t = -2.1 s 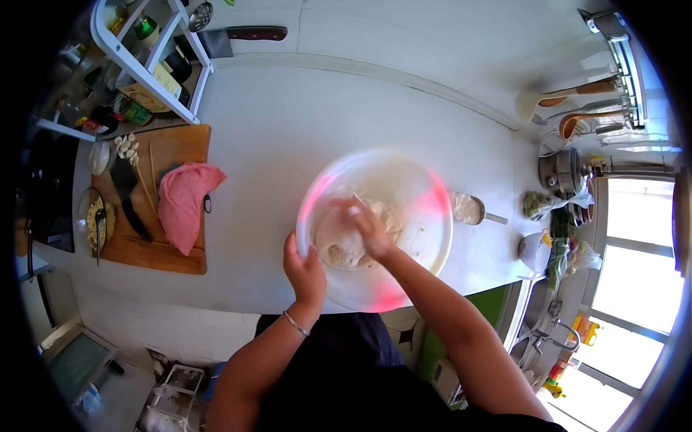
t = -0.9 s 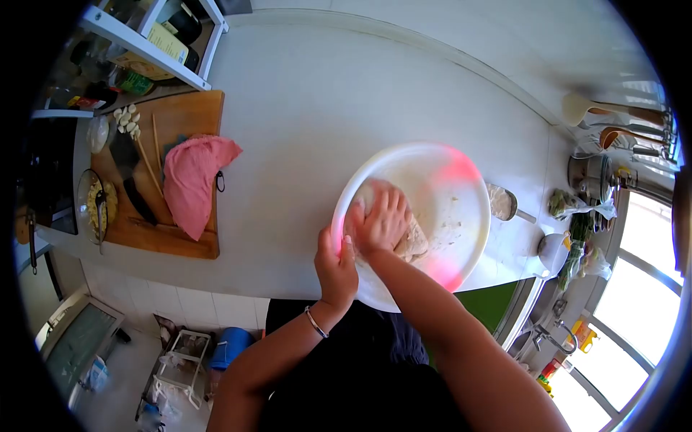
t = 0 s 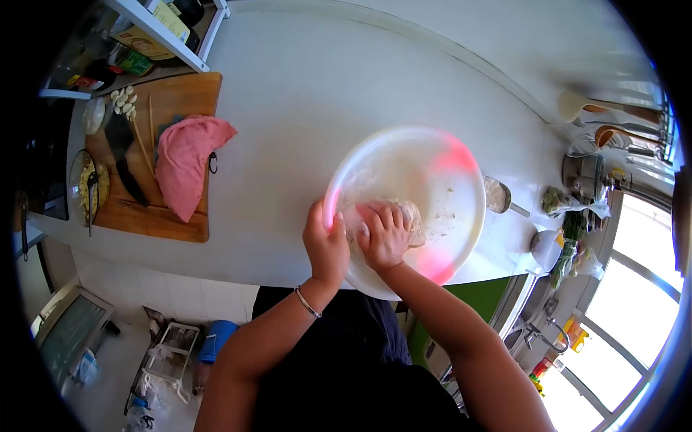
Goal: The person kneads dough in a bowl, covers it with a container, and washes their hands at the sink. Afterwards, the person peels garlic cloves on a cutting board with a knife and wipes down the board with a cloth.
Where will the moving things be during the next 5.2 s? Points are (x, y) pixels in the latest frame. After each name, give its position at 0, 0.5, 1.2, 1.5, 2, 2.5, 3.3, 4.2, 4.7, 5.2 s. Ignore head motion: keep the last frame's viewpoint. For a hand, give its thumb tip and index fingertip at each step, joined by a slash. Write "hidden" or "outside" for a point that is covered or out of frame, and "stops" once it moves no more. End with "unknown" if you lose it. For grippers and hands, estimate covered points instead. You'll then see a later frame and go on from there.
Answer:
white plastic basin with pink patches: (404, 213) (405, 221) (417, 236) (414, 231) (415, 232) (417, 234) (439, 234) (430, 246) (413, 226) (414, 223)
lump of dough: (384, 225) (377, 232) (400, 280) (393, 255) (392, 266) (402, 252) (446, 262) (446, 262) (412, 255) (398, 257)
left hand: (338, 215)/(333, 200) (335, 218)/(333, 201) (348, 224)/(348, 208) (348, 226)/(347, 209) (349, 222)/(347, 206) (350, 221)/(351, 204) (398, 242)/(401, 225) (374, 248)/(395, 222) (343, 219)/(336, 190) (343, 234)/(333, 208)
right hand: (360, 227)/(362, 208) (385, 229)/(388, 225) (403, 248)/(406, 248) (397, 196)/(390, 180) (380, 233)/(364, 230) (421, 222)/(408, 221) (497, 195)/(498, 190) (442, 224)/(438, 218) (427, 222)/(419, 219) (365, 257)/(374, 230)

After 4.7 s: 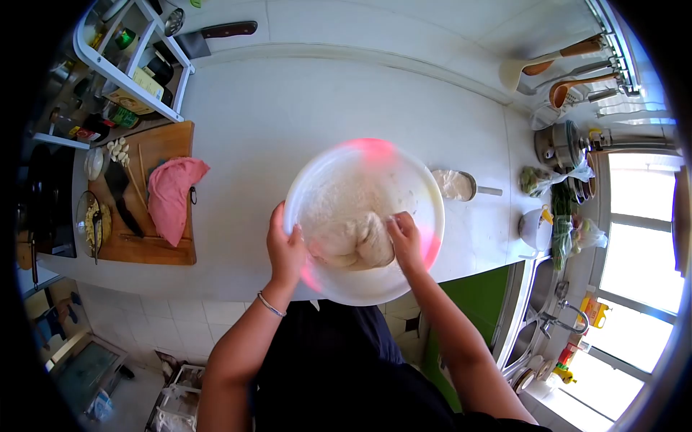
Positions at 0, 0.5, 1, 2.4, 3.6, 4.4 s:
white plastic basin with pink patches: (363, 221) (363, 218) (360, 213) (364, 212) (363, 216) (355, 206)
lump of dough: (353, 241) (318, 233) (318, 194) (361, 218) (340, 222) (320, 189)
left hand: (298, 225)/(287, 200) (301, 239)/(289, 217) (303, 238)/(291, 219) (299, 204)/(290, 183) (298, 222)/(290, 205) (291, 221)/(285, 198)
right hand: (385, 219)/(379, 220) (322, 256)/(325, 229) (333, 173)/(348, 165) (458, 183)/(459, 176) (357, 212)/(360, 206) (332, 171)/(343, 165)

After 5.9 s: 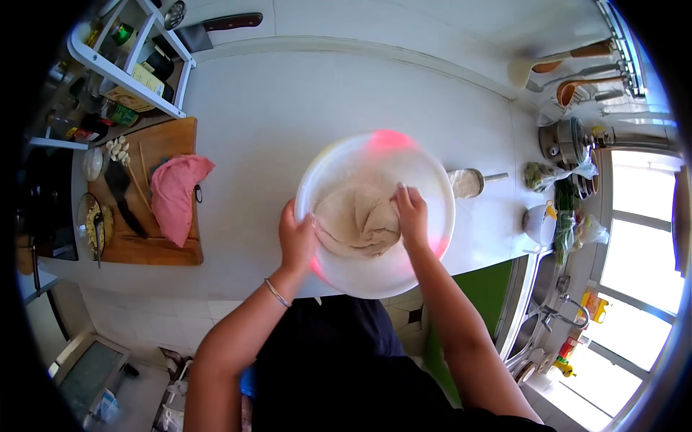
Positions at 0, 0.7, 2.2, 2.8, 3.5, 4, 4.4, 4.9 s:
white plastic basin with pink patches: (374, 214) (376, 206) (377, 209) (377, 211) (377, 215) (379, 216) (379, 212) (388, 217)
lump of dough: (358, 220) (363, 197) (374, 235) (365, 232) (367, 235) (370, 235) (373, 233) (367, 228)
left hand: (309, 214)/(307, 200) (313, 237)/(310, 222) (315, 230)/(312, 213) (315, 224)/(314, 206) (313, 220)/(316, 203) (313, 221)/(315, 204) (315, 228)/(313, 211) (329, 247)/(319, 233)
right hand: (399, 190)/(393, 196) (351, 163)/(369, 156) (377, 190)/(371, 188) (366, 206)/(350, 208) (373, 184)/(364, 181) (413, 205)/(408, 204) (410, 212)/(409, 216) (363, 214)/(368, 200)

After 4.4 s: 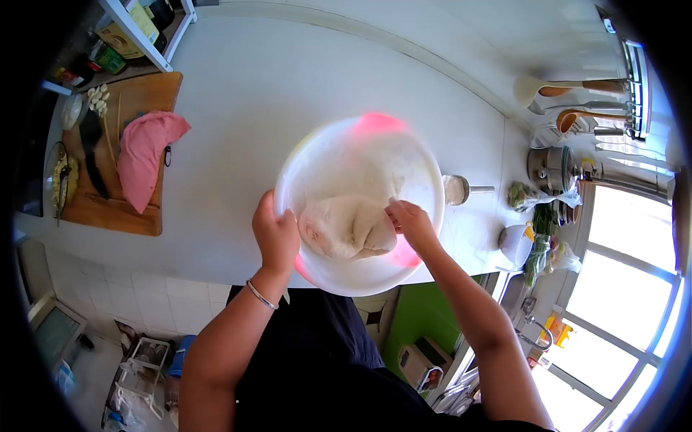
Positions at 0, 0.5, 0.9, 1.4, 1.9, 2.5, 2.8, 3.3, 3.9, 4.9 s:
white plastic basin with pink patches: (359, 204) (368, 211) (372, 204) (374, 206) (376, 195) (375, 207) (380, 215) (380, 212) (385, 210) (378, 216)
lump of dough: (347, 227) (343, 220) (356, 202) (357, 213) (356, 210) (353, 214) (353, 228) (366, 199) (359, 209) (358, 226)
left hand: (285, 211)/(286, 192) (299, 235)/(290, 218) (309, 182)/(304, 159) (306, 183)/(309, 159) (306, 184)/(308, 160) (311, 191)/(302, 175) (316, 205)/(312, 188) (311, 221)/(311, 202) (312, 211)/(313, 190) (322, 190)/(318, 168)
right hand: (390, 210)/(388, 214) (340, 204)/(348, 189) (354, 158)/(363, 155) (368, 163)/(375, 158) (324, 214)/(335, 191) (392, 178)/(387, 177) (362, 213)/(368, 204) (378, 164)/(387, 167) (370, 179)/(368, 188) (407, 199)/(396, 205)

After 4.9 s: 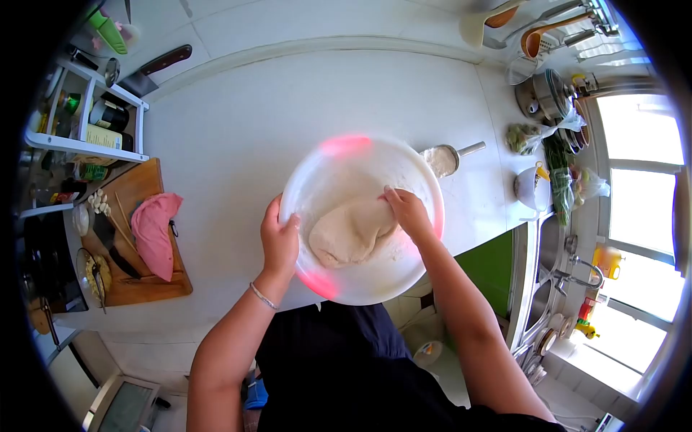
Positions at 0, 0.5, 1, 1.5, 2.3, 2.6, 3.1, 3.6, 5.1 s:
white plastic basin with pink patches: (361, 219) (366, 220) (364, 203) (365, 205) (357, 218) (351, 220) (352, 221) (340, 215) (226, 120)
lump of dough: (353, 231) (332, 218) (324, 213) (312, 220) (320, 249) (320, 263) (321, 250) (306, 263) (589, 232)
left hand: (301, 214)/(291, 196) (295, 239)/(282, 218) (288, 230)/(278, 202) (290, 231)/(280, 204) (283, 239)/(276, 210) (278, 248)/(269, 220) (274, 247)/(265, 219) (276, 257)/(269, 228) (578, 182)/(586, 166)
right hand: (388, 190)/(384, 199) (326, 220)/(332, 200) (330, 175)/(332, 167) (322, 200)/(327, 185) (338, 260)/(335, 223) (332, 270)/(333, 225) (338, 261)/(322, 243) (329, 247)/(321, 211) (568, 300)/(569, 292)

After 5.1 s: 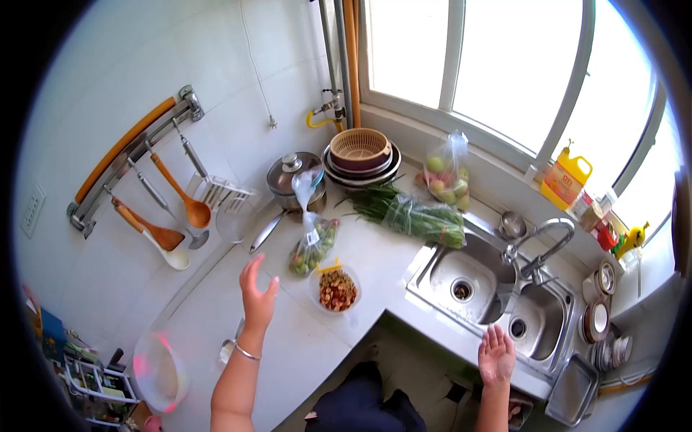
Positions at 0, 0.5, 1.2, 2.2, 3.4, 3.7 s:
purple bowl with nested beige colander: (360, 151) (358, 135) (475, 211) (143, 370) (163, 372) (163, 372)
left hand: (273, 282)/(260, 260) (357, 160)/(360, 158) (445, 218)/(448, 210) (149, 393)/(144, 381) (214, 379)/(201, 362) (315, 356)/(306, 339)
right hand: (507, 334)/(498, 327) (521, 279)/(513, 272) (531, 327)/(526, 320) (409, 332)/(389, 327) (413, 316)/(393, 311) (466, 270)/(460, 275)

